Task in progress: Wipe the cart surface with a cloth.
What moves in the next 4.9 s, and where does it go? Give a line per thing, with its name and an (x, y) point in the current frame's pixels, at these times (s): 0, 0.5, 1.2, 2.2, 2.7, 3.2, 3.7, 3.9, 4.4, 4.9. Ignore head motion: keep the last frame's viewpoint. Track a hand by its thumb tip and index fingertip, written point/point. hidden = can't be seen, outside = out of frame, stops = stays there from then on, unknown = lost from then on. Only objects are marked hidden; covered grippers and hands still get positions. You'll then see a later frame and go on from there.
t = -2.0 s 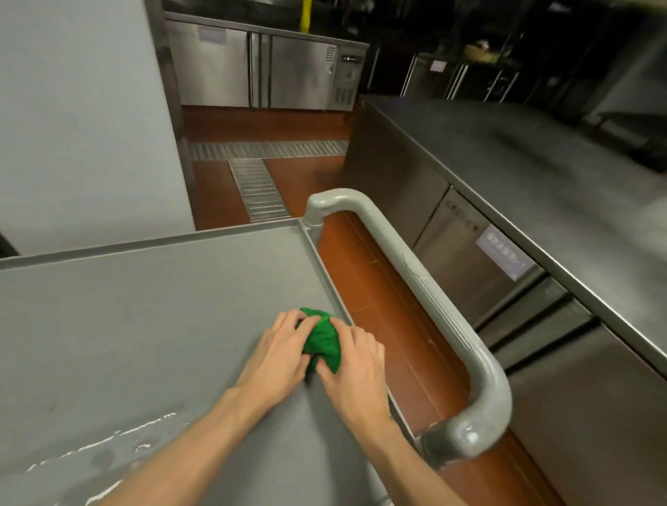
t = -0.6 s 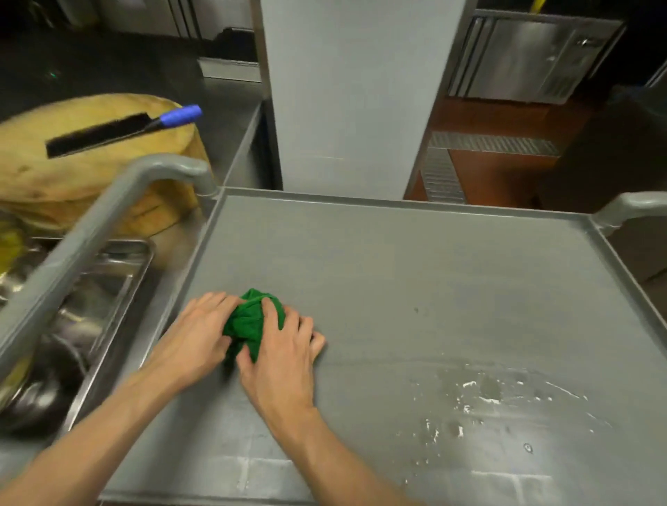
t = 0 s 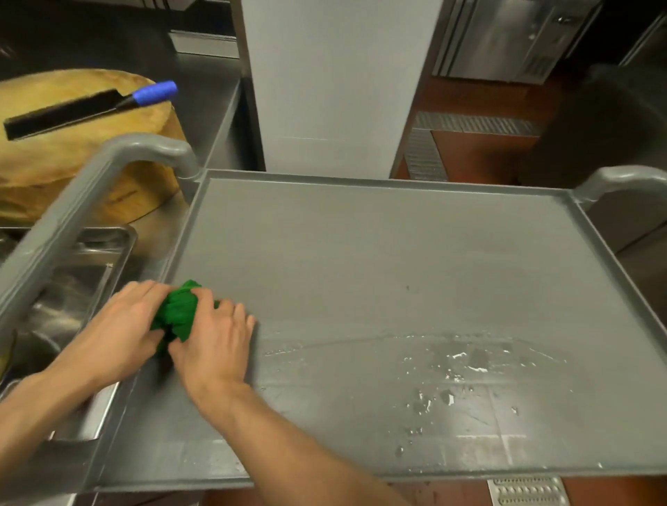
green cloth: (178, 311) (392, 270) (635, 342) (262, 349) (140, 369) (439, 331) outside (661, 384) (543, 369) (330, 378)
left hand: (144, 345)/(173, 302) (380, 289)/(373, 242) (606, 345)/(628, 315) (230, 366)/(262, 321) (112, 403)/(137, 348) (428, 361)/(439, 307) (643, 377)/outside (622, 370)/outside (511, 357)/(550, 344) (306, 379)/(344, 353)
right hand: (176, 339)/(197, 295) (415, 293)/(424, 248) (640, 358)/(650, 323) (256, 391)/(286, 321) unknown

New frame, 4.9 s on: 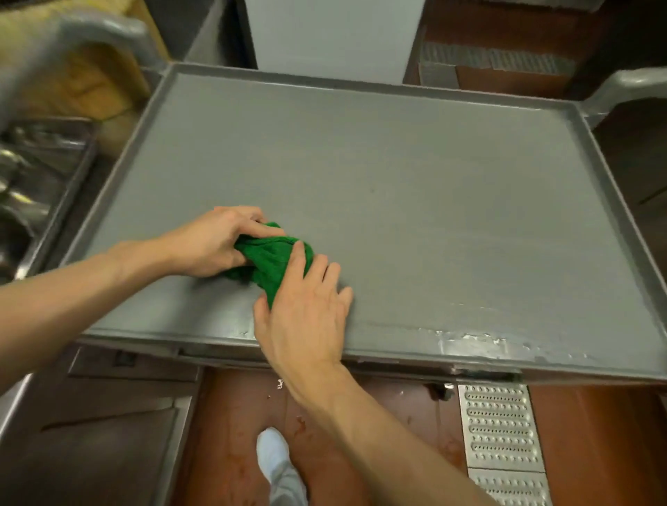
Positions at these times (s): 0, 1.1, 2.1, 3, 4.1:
green cloth: (271, 260) (286, 251) (561, 348) (94, 306) hidden
left hand: (248, 260)/(290, 241) (266, 279)/(293, 224) (511, 333)/(527, 309) (73, 321)/(94, 263) unknown
right hand: (263, 296)/(306, 247) (308, 283)/(297, 225) (537, 351)/(539, 297) (96, 321)/(101, 267) unknown

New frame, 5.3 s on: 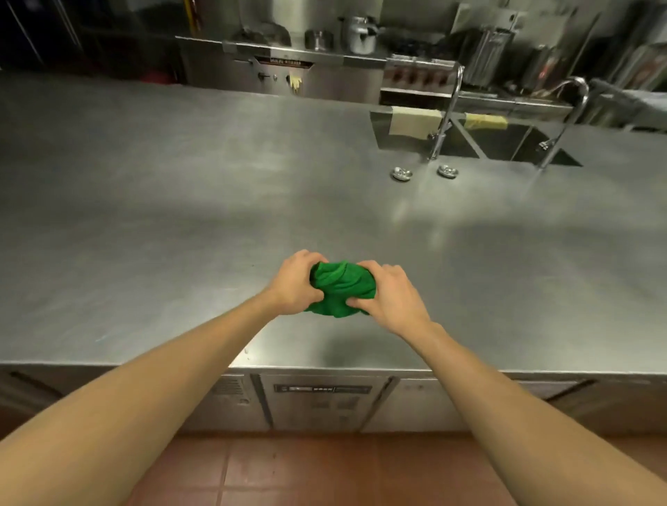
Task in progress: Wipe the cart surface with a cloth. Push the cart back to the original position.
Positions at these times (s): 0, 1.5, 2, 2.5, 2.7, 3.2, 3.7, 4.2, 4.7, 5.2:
green cloth: (341, 288) (345, 324) hidden hidden hidden hidden hidden hidden hidden hidden
left hand: (314, 297)/(325, 274) (68, 259)/(56, 264) unknown
right hand: (346, 301)/(357, 266) (111, 256)/(124, 250) unknown

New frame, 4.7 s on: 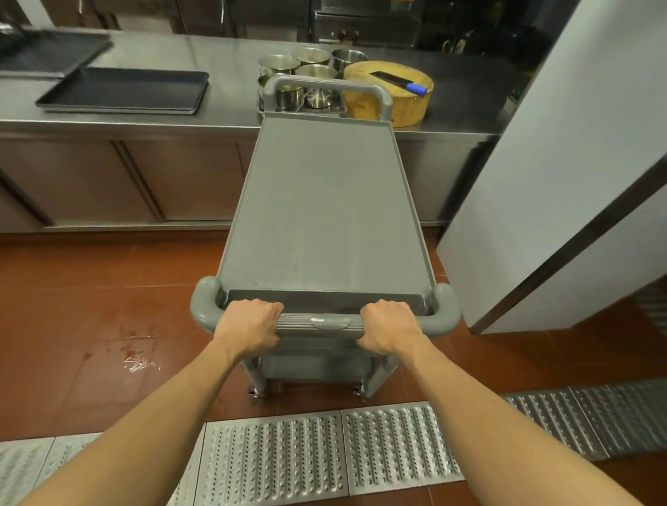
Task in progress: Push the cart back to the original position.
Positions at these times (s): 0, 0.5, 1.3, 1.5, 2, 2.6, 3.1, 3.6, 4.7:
gray utility cart: (327, 198) (318, 209) (297, 214) (289, 213) (269, 222) (243, 201) (245, 177) (298, 166) (388, 163)
left hand: (277, 331)/(271, 325) (195, 333)/(197, 326) (128, 309)/(139, 302) (91, 300)/(101, 290) (34, 256)/(38, 247) (6, 188)/(37, 183) (65, 130)/(82, 141) (167, 121)/(171, 129) (281, 116)/(281, 122)
right hand: (360, 335)/(371, 327) (282, 358)/(292, 350) (199, 348)/(213, 348) (149, 344)/(159, 342) (52, 309)/(62, 315) (12, 214)/(51, 227) (65, 153)/(60, 177) (154, 138)/(145, 154) (278, 130)/(275, 148)

